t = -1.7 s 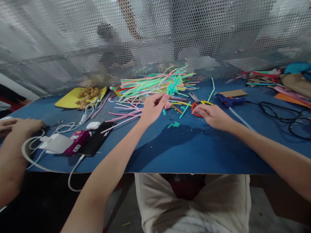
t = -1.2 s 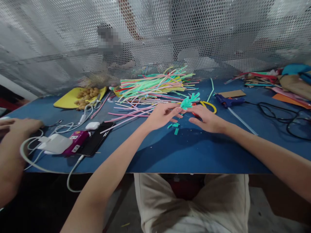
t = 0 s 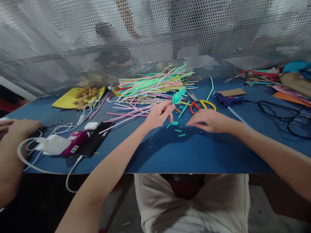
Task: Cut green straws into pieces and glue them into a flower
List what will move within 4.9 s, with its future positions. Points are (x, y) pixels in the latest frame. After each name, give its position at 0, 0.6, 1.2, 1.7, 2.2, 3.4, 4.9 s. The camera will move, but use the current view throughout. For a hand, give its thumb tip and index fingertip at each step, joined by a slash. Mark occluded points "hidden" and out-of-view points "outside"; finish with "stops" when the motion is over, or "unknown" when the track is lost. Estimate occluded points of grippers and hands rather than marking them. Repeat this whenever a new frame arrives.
green straw flower: (178, 97) (181, 103) (186, 125) (178, 98) (170, 91) (183, 127) (175, 95)
blue hot glue gun: (228, 100) (228, 100) (225, 100) (232, 78) hidden (228, 104) (217, 99)
left hand: (176, 106)/(177, 110) (173, 108)/(174, 110) (180, 132)/(177, 131) (176, 105)/(172, 105) (173, 101)/(166, 108) (175, 112)/(178, 111) (174, 101)/(171, 102)
right hand: (193, 126)/(186, 128) (216, 100)/(216, 95) (231, 104)/(225, 99) (226, 86)/(221, 91) (218, 102)/(209, 112) (221, 111)/(211, 124) (219, 96)/(218, 87)

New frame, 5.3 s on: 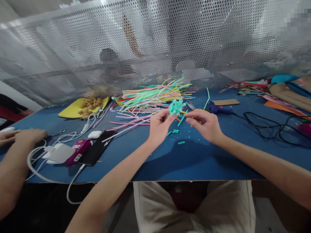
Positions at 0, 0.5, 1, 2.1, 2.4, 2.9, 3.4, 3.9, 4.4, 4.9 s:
green straw flower: (176, 107) (184, 117) (186, 116) (184, 110) (185, 113) (185, 115) (186, 117) (189, 119) stops
short green straw piece: (184, 115) (192, 123) (194, 124) (197, 116) (197, 116) (198, 115) (196, 117) (195, 120) stops
left hand: (177, 114)/(177, 114) (190, 125)/(188, 124) (191, 125)/(188, 124) (178, 116)/(178, 118) (179, 118)/(179, 116) (178, 118)/(178, 114) (178, 120)/(180, 115) (179, 122)/(182, 118) (182, 122)/(185, 119) (181, 123)/(184, 119)
right hand: (188, 120)/(185, 118) (190, 127)/(191, 122) (192, 126)/(192, 124) (201, 120)/(199, 119) (200, 121)/(198, 121) (203, 119)/(203, 115) (201, 120)/(201, 114) (199, 125)/(204, 126) (200, 123)/(205, 129) (200, 122)/(203, 127)

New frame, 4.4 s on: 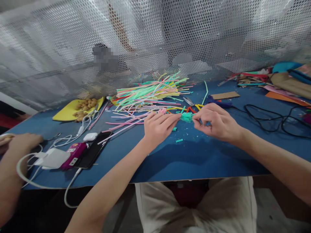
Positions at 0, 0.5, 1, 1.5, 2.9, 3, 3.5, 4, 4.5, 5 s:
green straw flower: (187, 117) (186, 117) (182, 110) (179, 106) (181, 117) (180, 117) (182, 116) (181, 116) (184, 119) (184, 119)
left hand: (178, 120)/(181, 116) (177, 121)/(181, 116) (173, 115)/(174, 111) (169, 113)/(170, 109) (171, 118)/(172, 116) (172, 118)/(172, 117) (178, 124)/(178, 118) (175, 120)/(175, 116) stops
right hand: (197, 121)/(202, 127) (197, 119)/(200, 124) (206, 107)/(211, 108) (205, 106)/(200, 106) (192, 119)/(190, 121) (190, 121)/(190, 121) (193, 117)/(190, 116) (197, 111)/(193, 111) (195, 118)/(190, 118) (195, 117)/(190, 116)

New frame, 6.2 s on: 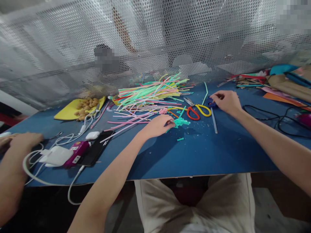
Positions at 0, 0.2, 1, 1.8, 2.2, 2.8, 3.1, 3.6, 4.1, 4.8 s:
green straw flower: (181, 122) (175, 107) (171, 122) (177, 127) (178, 127) (177, 128) (177, 128) (176, 129) (174, 126) (182, 136)
blue hot glue gun: (212, 103) (212, 103) hidden (206, 107) (205, 107) (205, 107) (204, 107) (207, 96) (210, 103) (210, 103)
short green straw piece: hidden hidden (172, 108) (179, 112) (179, 113) (179, 112) (179, 113) (178, 112) (176, 109) (185, 117)
left hand: (175, 125)/(172, 125) (170, 112)/(170, 110) (168, 110)/(166, 105) (174, 114)/(172, 108) (175, 115)/(173, 109) (175, 115)/(173, 110) (175, 115)/(174, 110) (175, 114)/(172, 110) (174, 114)/(168, 108) (182, 119)/(180, 115)

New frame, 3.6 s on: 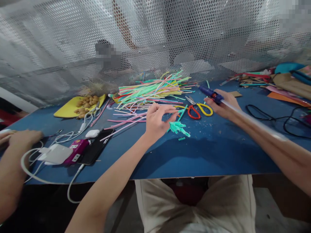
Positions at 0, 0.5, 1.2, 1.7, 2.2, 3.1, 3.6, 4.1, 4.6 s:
green straw flower: (178, 128) (176, 126) (185, 135) (187, 130) (189, 121) stops
blue hot glue gun: (212, 95) (216, 100) stops
short green straw piece: (181, 111) (178, 107) (188, 116) (199, 105) (201, 99) (197, 112) (197, 121) stops
left hand: (177, 113)/(174, 109) (176, 112)/(170, 107) (185, 118)/(182, 114) (179, 126)/(183, 122) (178, 122)/(181, 122) (177, 120)/(179, 118) stops
right hand: (205, 102)/(209, 102) (208, 102)/(205, 100) (188, 120)/(187, 117) (196, 109)/(199, 107) (204, 100)/(203, 98) (204, 112)/(199, 112) (201, 121)/(202, 124) (199, 122)/(201, 126) (198, 122)/(199, 124)

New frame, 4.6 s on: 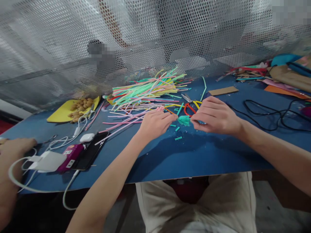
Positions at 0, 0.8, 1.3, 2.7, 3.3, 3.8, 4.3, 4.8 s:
green straw flower: (184, 120) (185, 118) (184, 109) (186, 109) (186, 111) (186, 110) (183, 110) (178, 106)
left hand: (172, 120)/(175, 119) (171, 119)/(174, 117) (170, 115)/(173, 112) (173, 116)/(175, 113) (171, 116)/(174, 113) (171, 116)/(174, 113) (170, 114)/(172, 111) (166, 111)/(168, 108)
right hand: (193, 121)/(194, 123) (195, 115)/(193, 114) (192, 119)/(191, 116) (193, 115)/(193, 116) (194, 115)/(197, 116) (192, 116)/(200, 107) (191, 114)/(194, 99) (195, 109)/(198, 107)

